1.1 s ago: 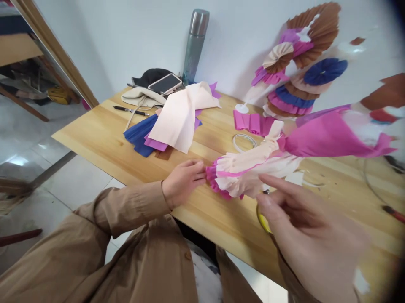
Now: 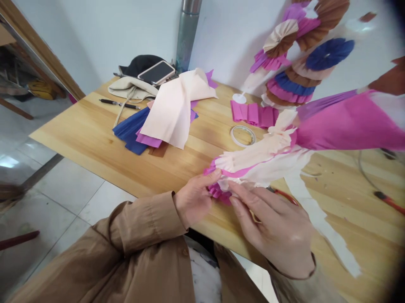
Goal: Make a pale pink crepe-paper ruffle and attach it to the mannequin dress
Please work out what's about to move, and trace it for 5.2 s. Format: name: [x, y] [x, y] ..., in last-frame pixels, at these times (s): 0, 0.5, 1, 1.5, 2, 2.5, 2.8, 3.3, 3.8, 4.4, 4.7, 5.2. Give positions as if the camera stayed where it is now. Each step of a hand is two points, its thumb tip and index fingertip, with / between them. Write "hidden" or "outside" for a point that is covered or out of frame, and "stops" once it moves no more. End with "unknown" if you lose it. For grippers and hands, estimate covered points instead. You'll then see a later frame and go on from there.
mannequin in magenta and pale pink crepe-paper dress: [288, 147] [293, 144] [291, 143] [292, 146] [284, 147] [286, 147] [294, 145] [290, 142] [293, 144] [280, 139] [270, 137] [277, 138]
left hand: [224, 167]/[233, 171] [225, 170]/[239, 167] [223, 167]/[239, 162] [221, 167]/[238, 156] [222, 167]/[236, 157] [225, 170]/[242, 166] [234, 187]/[242, 166] [234, 181]/[237, 157] [229, 182]/[229, 152] [218, 164]/[218, 148] [219, 172]/[218, 162] [239, 182]/[234, 160]
right hand: [234, 194]/[231, 183] [234, 196]/[228, 179] [242, 195]/[239, 178] [247, 198]/[240, 176] [251, 197]/[244, 178] [240, 198]/[228, 181] [251, 193]/[242, 164] [279, 202]/[271, 193] [270, 201]/[272, 197] [271, 202]/[274, 191] [276, 205]/[274, 191] [264, 191]/[258, 180]

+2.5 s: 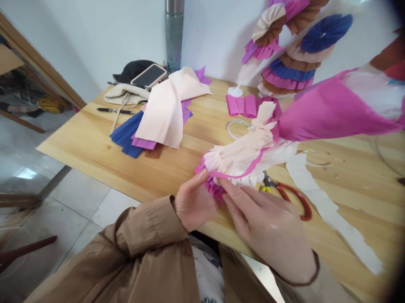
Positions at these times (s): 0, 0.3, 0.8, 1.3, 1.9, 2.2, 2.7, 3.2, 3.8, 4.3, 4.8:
mannequin in magenta and pale pink crepe-paper dress: [273, 138] [278, 136] [274, 134] [275, 135] [266, 131] [257, 130] [263, 131] [263, 130] [266, 130] stops
left hand: [214, 167]/[233, 162] [223, 183]/[232, 162] [221, 178]/[227, 153] [216, 179]/[218, 148] [207, 162]/[209, 146] [209, 170]/[210, 160] [226, 178]/[225, 156] [229, 184]/[224, 153] [231, 183]/[226, 155] [229, 180]/[227, 162] [239, 188]/[233, 161]
right hand: [232, 195]/[219, 178] [239, 188]/[228, 160] [265, 196]/[256, 187] [270, 196]/[273, 191] [273, 196]/[276, 185] [274, 199]/[271, 185] [256, 185]/[246, 175] [249, 188]/[246, 174] [249, 189]/[247, 183] [257, 179]/[254, 181] [239, 183]/[246, 171]

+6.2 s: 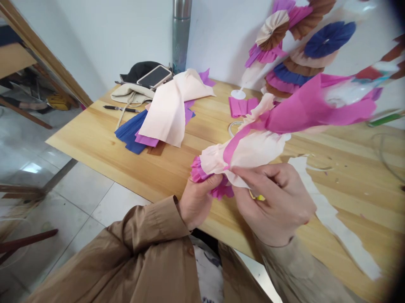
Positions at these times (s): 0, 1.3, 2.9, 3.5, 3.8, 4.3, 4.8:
mannequin in magenta and pale pink crepe-paper dress: [269, 128] [266, 130] [278, 141] [269, 131] [268, 128] stops
left hand: [227, 170]/[226, 157] [232, 175]/[229, 165] [236, 181]/[233, 165] [237, 180]/[231, 174] [235, 174]/[229, 174] [237, 180]/[235, 172] [239, 179]/[231, 177]
right hand: [238, 177]/[232, 170] [235, 180]/[232, 168] [236, 189]/[233, 174] [238, 182]/[238, 176] [242, 179]/[241, 176] [237, 185]/[237, 178] [236, 183]/[237, 176]

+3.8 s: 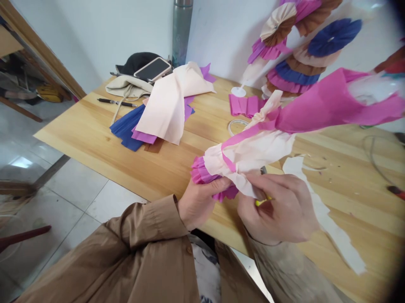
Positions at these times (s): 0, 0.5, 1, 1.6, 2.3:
left hand: [237, 175]/[230, 175] [239, 180]/[237, 172] [241, 180]/[232, 177] [221, 181]/[236, 161] [232, 173]/[237, 156]
right hand: [242, 179]/[243, 176] [237, 185]/[238, 179] [236, 183]/[238, 177] [245, 183]/[242, 174] [240, 178]/[240, 178]

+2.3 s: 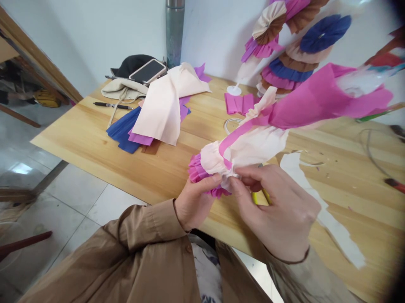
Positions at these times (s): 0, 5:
mannequin in magenta and pale pink crepe-paper dress: [267, 125] [285, 104]
left hand: [227, 171]/[232, 155] [210, 144]/[221, 140]

